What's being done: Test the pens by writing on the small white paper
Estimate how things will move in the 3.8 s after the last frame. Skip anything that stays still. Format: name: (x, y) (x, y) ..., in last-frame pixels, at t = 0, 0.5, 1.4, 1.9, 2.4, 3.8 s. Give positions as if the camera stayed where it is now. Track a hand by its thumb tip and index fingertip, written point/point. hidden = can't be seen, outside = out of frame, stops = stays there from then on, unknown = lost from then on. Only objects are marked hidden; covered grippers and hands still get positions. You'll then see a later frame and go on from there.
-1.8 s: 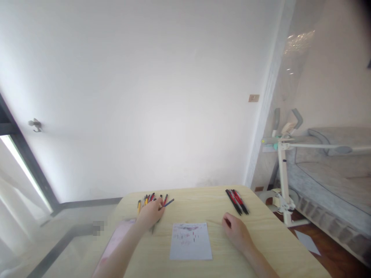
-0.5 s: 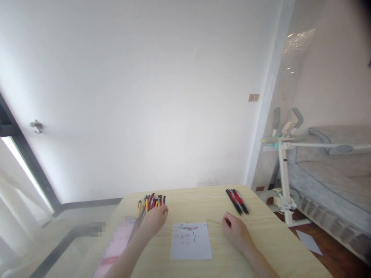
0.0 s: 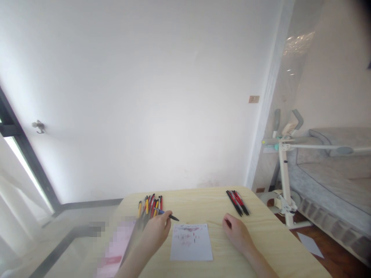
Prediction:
blue pen with black grip: (168, 215) (170, 221) hidden hidden (178, 256) (181, 260)
left hand: (168, 220)/(173, 214) (172, 222)/(171, 227) unknown
right hand: (226, 222)/(226, 228) (225, 221)/(226, 228) (222, 221)/(224, 228) (198, 238)/(193, 230) (187, 254)/(188, 262) (187, 262)/(188, 271)

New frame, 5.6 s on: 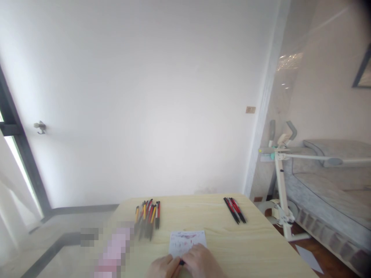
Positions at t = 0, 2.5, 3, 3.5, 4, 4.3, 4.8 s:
blue pen with black grip: (180, 263) (181, 265) (182, 265) (181, 265) (181, 264) (181, 264) (178, 253)
right hand: (183, 265)/(186, 266) (190, 270)/(189, 267) (189, 265)/(188, 267) (189, 264)/(188, 269) (188, 264)/(188, 270) (188, 266)/(187, 271) (194, 254)/(191, 258)

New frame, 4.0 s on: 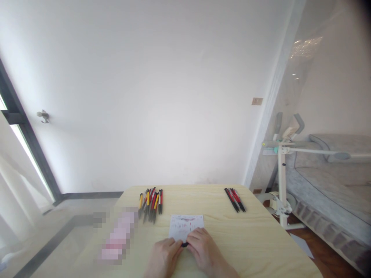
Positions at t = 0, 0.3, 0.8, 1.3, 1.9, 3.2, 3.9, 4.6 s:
blue pen with black grip: (182, 245) (182, 245) (180, 235) (181, 236) (177, 241) (176, 245) stops
left hand: (179, 248)/(180, 253) (180, 248)/(181, 253) (173, 236)/(167, 221) (174, 235)/(171, 232) (171, 230)/(174, 241) (178, 236)/(175, 263) stops
right hand: (189, 246)/(189, 250) (189, 247)/(188, 251) (194, 237)/(191, 240) (196, 234)/(196, 247) (188, 240)/(191, 254) (189, 238)/(194, 256) (187, 242)/(190, 252) (189, 238)/(192, 256)

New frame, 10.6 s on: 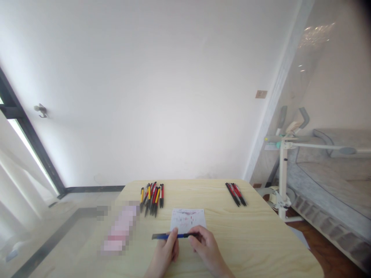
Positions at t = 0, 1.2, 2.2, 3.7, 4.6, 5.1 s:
right hand: (189, 237)/(189, 237) (192, 232)/(192, 246) (191, 234)/(192, 243) (191, 235)/(191, 245) (192, 232)/(193, 248) (190, 235)/(192, 244)

